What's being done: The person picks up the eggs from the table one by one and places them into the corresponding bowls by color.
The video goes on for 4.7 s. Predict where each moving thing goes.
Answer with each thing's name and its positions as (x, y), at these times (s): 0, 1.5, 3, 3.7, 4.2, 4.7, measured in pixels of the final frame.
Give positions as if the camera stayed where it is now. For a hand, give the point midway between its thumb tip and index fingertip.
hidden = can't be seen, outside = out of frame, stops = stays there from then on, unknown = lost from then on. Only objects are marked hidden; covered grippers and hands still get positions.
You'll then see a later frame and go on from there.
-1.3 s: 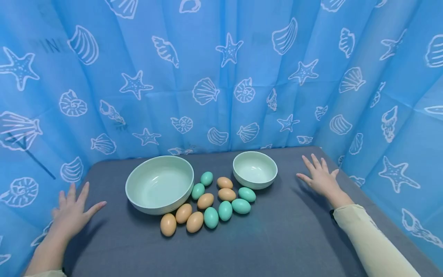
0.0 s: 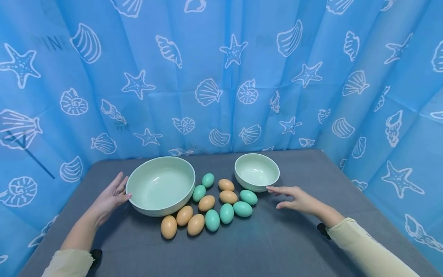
green egg: (248, 197) (248, 197) (251, 196) (240, 181) (224, 175) (205, 174)
right hand: (275, 198) (253, 197) (257, 196) (247, 180) (232, 173) (212, 171)

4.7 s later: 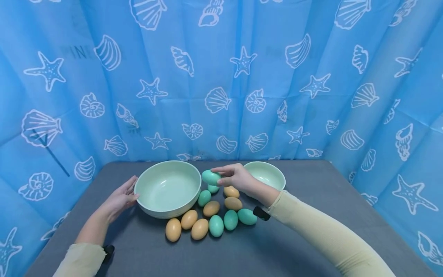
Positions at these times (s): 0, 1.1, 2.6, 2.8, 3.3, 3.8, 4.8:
green egg: (211, 178) (180, 179) (167, 191) (167, 192) (167, 193) (162, 195) (162, 195)
right hand: (218, 176) (187, 177) (171, 189) (171, 190) (173, 190) (181, 180) (228, 182)

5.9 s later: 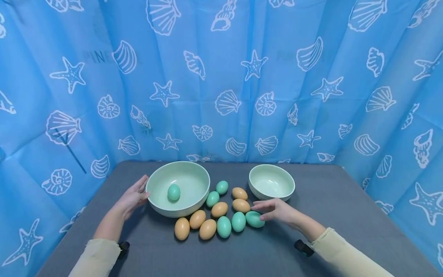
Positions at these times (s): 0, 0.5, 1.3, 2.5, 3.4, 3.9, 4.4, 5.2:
green egg: (255, 219) (255, 220) (256, 214) (237, 191) (220, 178) (212, 176) (198, 177) (183, 179)
right hand: (258, 215) (258, 222) (259, 214) (242, 188) (226, 176) (217, 173) (203, 173) (187, 176)

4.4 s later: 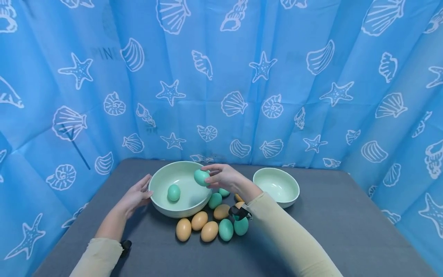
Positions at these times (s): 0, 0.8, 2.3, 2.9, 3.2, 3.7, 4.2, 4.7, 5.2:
green egg: (202, 178) (187, 180) (184, 189) stops
right hand: (207, 174) (190, 177) (194, 182) (208, 176) (218, 174) (231, 177) (244, 184) (251, 197) (250, 213)

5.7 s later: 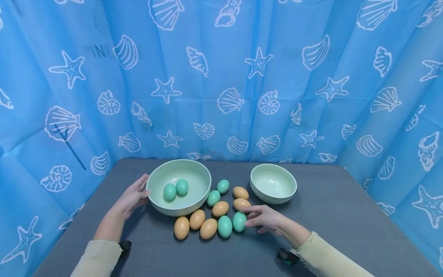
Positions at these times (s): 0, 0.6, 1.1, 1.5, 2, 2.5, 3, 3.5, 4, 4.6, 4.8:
green egg: (239, 222) (239, 220) (240, 221) (243, 218) (239, 206) (230, 198) (219, 192) (213, 188) (205, 187) (191, 186) (186, 187)
right hand: (247, 218) (242, 219) (242, 220) (245, 216) (243, 205) (234, 195) (223, 189) (217, 186) (209, 184) (195, 183) (191, 184)

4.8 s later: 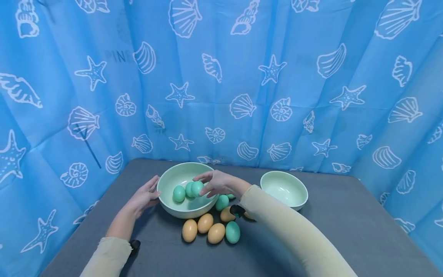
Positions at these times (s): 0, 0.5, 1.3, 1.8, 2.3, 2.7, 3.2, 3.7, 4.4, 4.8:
green egg: (197, 189) (194, 199) (192, 205) stops
right hand: (201, 187) (196, 199) (192, 203) (202, 194) (222, 187) (235, 199) (240, 221) (238, 230) (234, 233) (233, 234)

